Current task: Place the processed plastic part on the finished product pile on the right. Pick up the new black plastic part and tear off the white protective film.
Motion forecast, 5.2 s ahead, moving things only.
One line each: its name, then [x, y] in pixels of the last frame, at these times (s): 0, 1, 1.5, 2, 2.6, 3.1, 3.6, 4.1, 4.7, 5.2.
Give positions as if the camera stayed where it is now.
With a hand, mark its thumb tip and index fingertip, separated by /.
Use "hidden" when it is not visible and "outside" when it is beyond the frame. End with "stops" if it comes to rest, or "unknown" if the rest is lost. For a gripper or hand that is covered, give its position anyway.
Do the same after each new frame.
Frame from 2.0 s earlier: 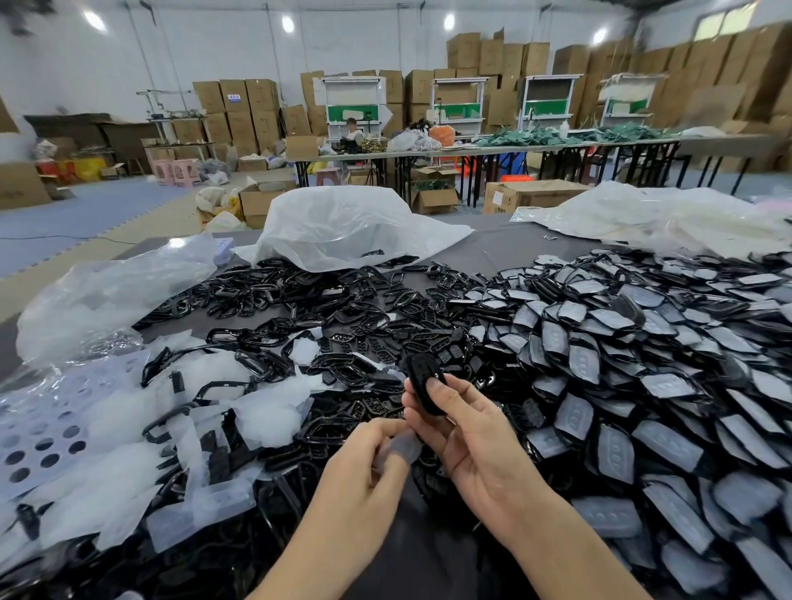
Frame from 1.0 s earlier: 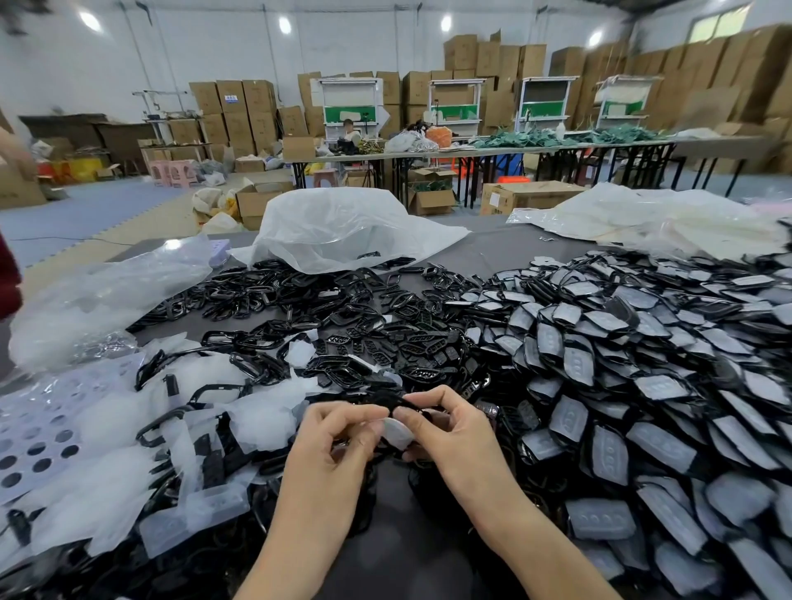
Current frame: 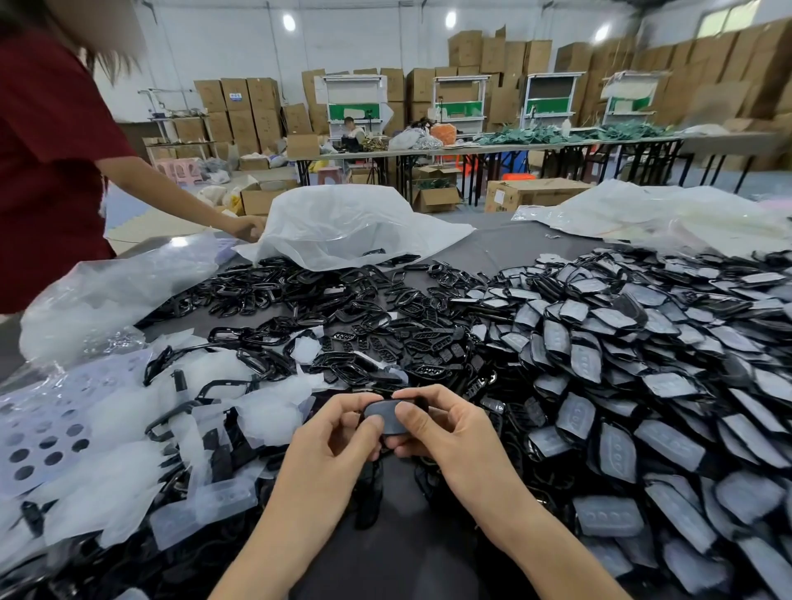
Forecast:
black plastic key fob shell: [394, 413] [412, 418] [408, 417] [398, 409] [413, 422] [420, 427] [437, 415] [401, 423] [629, 322] [629, 309]
translucent white cover: [389, 417] [408, 420] [403, 420] [393, 412] [409, 424] [419, 430] [436, 417] [399, 426] [627, 331] hidden
left hand: [378, 420]/[387, 412] [390, 428]/[405, 409] [379, 423]/[396, 422] [378, 417]/[392, 411] [388, 424]/[411, 410] [397, 426]/[414, 395] [429, 483]/[467, 452] [385, 418]/[395, 415] [408, 447]/[420, 417] [353, 465]/[343, 435]
right hand: [400, 408]/[391, 399] [398, 418]/[391, 410] [398, 416]/[393, 400] [407, 402]/[393, 397] [390, 414]/[399, 411] [404, 407]/[427, 417] [422, 395]/[448, 406] [394, 412]/[386, 413] [604, 321]/[644, 314] [399, 443]/[397, 401]

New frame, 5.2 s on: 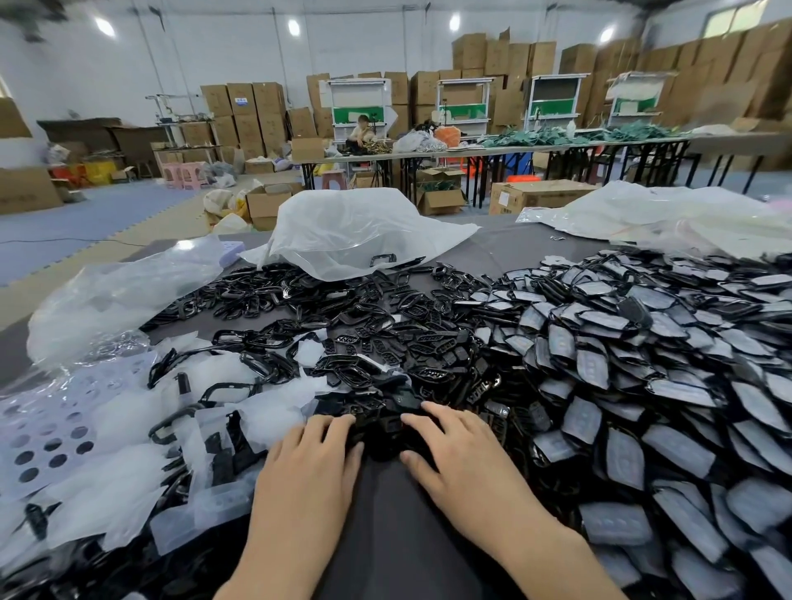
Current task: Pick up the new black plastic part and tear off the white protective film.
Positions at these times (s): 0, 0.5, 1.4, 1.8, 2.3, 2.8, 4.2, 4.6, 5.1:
black plastic key fob shell: hidden [406, 424] [440, 399] [435, 395] [434, 397] [425, 400] [376, 424] [389, 430] [416, 409]
black plastic button insert: hidden [381, 441] [342, 411] [357, 411] [365, 420] [359, 421] [370, 424] [382, 430] [407, 407]
left hand: [355, 469]/[345, 438] [405, 451]/[404, 396] [359, 403]/[365, 374] [361, 400]/[383, 380] [390, 426]/[381, 386] [383, 424]/[371, 413] [378, 414]/[369, 397] [381, 421]/[392, 414] [280, 441]/[269, 420]
right hand: [401, 447]/[400, 404] [396, 421]/[387, 408] [423, 409]/[422, 378] [428, 405]/[422, 385] [426, 406]/[424, 384] [422, 405]/[418, 388] [393, 424]/[381, 406] [387, 439]/[382, 422] [412, 414]/[413, 404]

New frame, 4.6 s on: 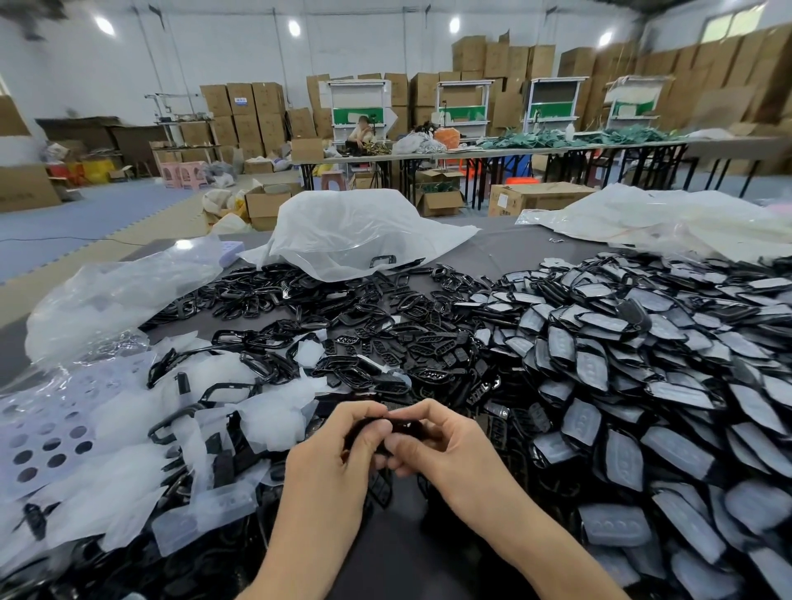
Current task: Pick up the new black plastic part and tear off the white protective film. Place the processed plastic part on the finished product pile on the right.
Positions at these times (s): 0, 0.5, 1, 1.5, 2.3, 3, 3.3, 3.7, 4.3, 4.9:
black plastic key fob shell: [390, 430] [417, 409] [416, 408] [418, 404] [397, 404] [402, 400] [414, 392] [404, 398] [389, 411] [398, 421]
black plastic button insert: [382, 430] [408, 408] [407, 407] [408, 402] [390, 404] [394, 399] [410, 389] [399, 395] hidden hidden
translucent white cover: hidden hidden hidden [293, 392] [378, 446] [382, 436] [403, 444] [412, 433] [386, 417] [395, 423]
left hand: [382, 421]/[392, 415] [281, 441]/[269, 420] [300, 413]/[291, 425] [302, 399]/[290, 363] [388, 434]/[382, 443] [378, 425]/[386, 416] [397, 432]/[406, 437] [392, 431]/[400, 418] [372, 416]/[365, 401] [379, 423]/[390, 412]
right hand: [387, 439]/[383, 422] [412, 415]/[413, 404] [413, 414]/[413, 403] [417, 408]/[418, 397] [401, 413]/[398, 401] [403, 412]/[401, 399] [418, 403]/[414, 388] [409, 412]/[412, 401] [397, 413]/[388, 401] [406, 405]/[394, 407]

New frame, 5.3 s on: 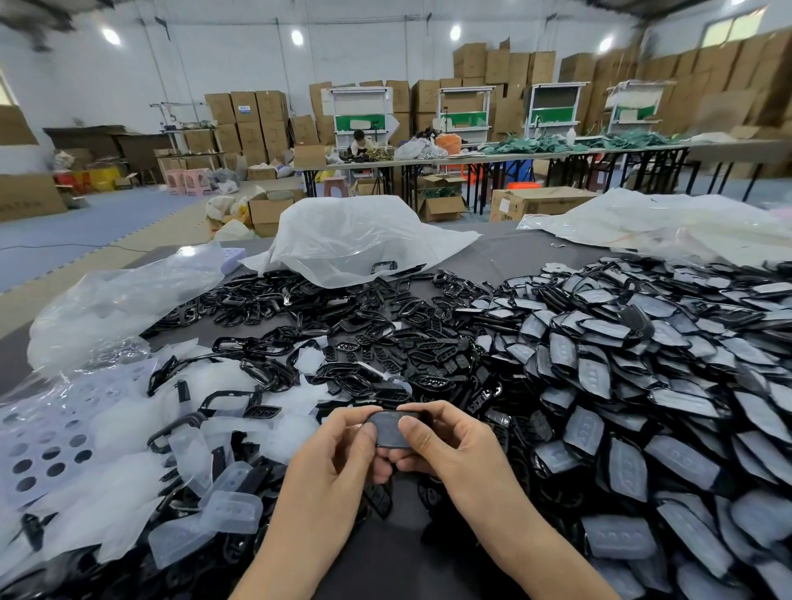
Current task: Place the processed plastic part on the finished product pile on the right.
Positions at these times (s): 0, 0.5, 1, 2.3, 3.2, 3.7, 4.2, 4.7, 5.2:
black plastic key fob shell: [396, 427] [412, 437] [435, 439] [627, 307] hidden hidden hidden hidden hidden
translucent white cover: [392, 429] [409, 439] [435, 443] [627, 311] hidden hidden hidden hidden hidden
black plastic key fob shell: hidden hidden hidden hidden hidden [386, 384] [354, 384] [408, 410] [399, 412]
black plastic button insert: hidden hidden hidden hidden hidden hidden [312, 400] [341, 397] [330, 407]
left hand: [371, 429]/[387, 423] [390, 436]/[412, 417] [404, 462]/[434, 436] [428, 485]/[424, 428] [358, 449]/[362, 424] [366, 453]/[359, 444] [322, 397]/[334, 389] [341, 411]/[350, 397] [331, 415]/[341, 389]
right hand: [402, 422]/[394, 414] [397, 428]/[399, 429] [417, 419]/[445, 434] [585, 311]/[644, 282] [399, 412]/[396, 411] [383, 387]/[389, 353] [360, 377]/[359, 371] [428, 423]/[399, 405] [420, 412]/[411, 393]

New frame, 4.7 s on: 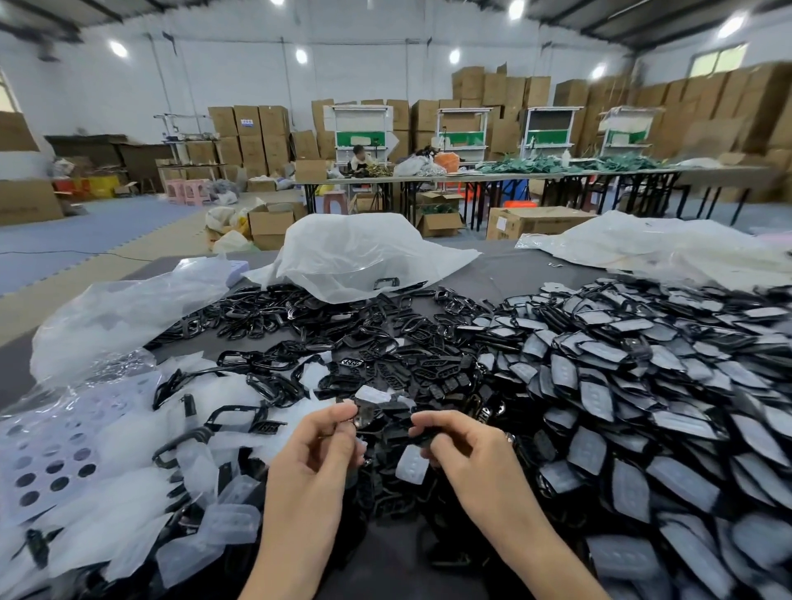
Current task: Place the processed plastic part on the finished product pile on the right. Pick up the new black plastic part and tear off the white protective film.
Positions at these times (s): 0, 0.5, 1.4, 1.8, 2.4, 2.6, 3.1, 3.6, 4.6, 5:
black plastic key fob shell: [415, 428] [406, 430] [396, 447] [451, 416] [444, 416] [425, 420] [424, 421] [438, 412] [399, 441] [402, 440]
black plastic button insert: [350, 414] [338, 423] [387, 446] [442, 412] [437, 413] [419, 417] [419, 418] [435, 408] hidden hidden
translucent white cover: [412, 465] [412, 465] [412, 465] [413, 465] [409, 455] [400, 451] [389, 453] [410, 455] [394, 443] [395, 442]
left hand: [350, 428]/[360, 414] [339, 432]/[350, 406] [379, 448]/[390, 442] [411, 479]/[409, 451] [401, 477]/[404, 475] [379, 448]/[388, 448] [389, 458]/[400, 458] [403, 450]/[415, 450] [383, 439]/[385, 417] [382, 446]/[392, 425]
right hand: [434, 441]/[406, 423] [426, 430]/[417, 411] [394, 450]/[395, 437] [452, 412]/[456, 404] [443, 416]/[446, 406] [425, 420]/[428, 411] [427, 426]/[425, 413] [444, 419]/[442, 407] [400, 444]/[393, 428] [408, 439]/[399, 428]

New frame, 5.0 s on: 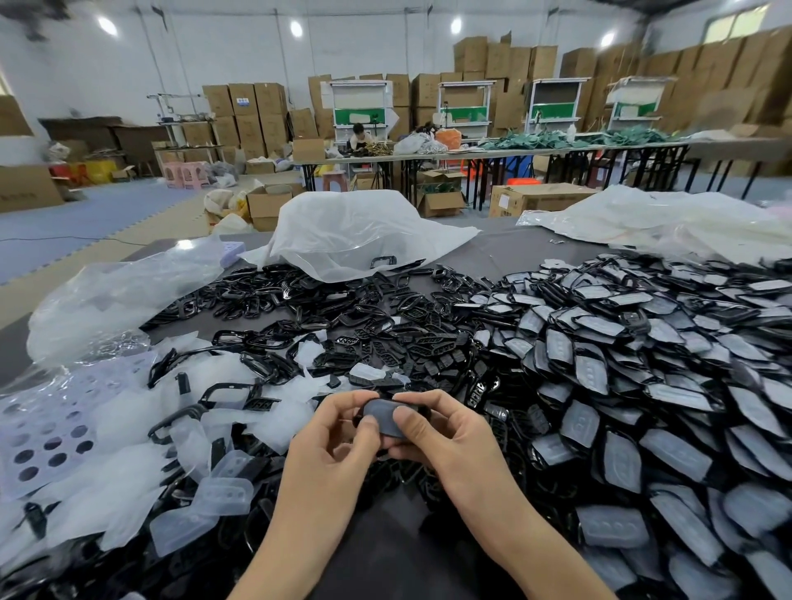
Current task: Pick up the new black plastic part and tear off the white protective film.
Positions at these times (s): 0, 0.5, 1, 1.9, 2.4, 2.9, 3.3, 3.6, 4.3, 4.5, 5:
black plastic key fob shell: [392, 414] [398, 414] [409, 426] [429, 426] [392, 427] [569, 330] hidden hidden hidden hidden hidden
translucent white cover: [386, 417] [392, 417] [406, 428] [427, 429] [389, 428] [569, 333] hidden hidden hidden hidden hidden
black plastic button insert: hidden hidden hidden hidden hidden hidden hidden hidden [357, 431] [334, 411] [339, 407]
left hand: [373, 420]/[381, 399] [373, 416]/[386, 402] [384, 428]/[401, 414] [388, 427]/[408, 416] [358, 409]/[376, 405] [383, 481]/[364, 444] [374, 480]/[364, 466] [399, 480]/[379, 435] [356, 427]/[352, 447] [319, 409]/[317, 439] [319, 390]/[337, 418]
right hand: [398, 413]/[390, 403] [400, 412]/[394, 402] [397, 417]/[393, 412] [411, 408]/[436, 417] [390, 427]/[389, 415] [546, 323]/[578, 298] [389, 418]/[384, 396] [397, 427]/[386, 404] [395, 429]/[381, 419] [416, 405]/[406, 383] [425, 396]/[419, 389]

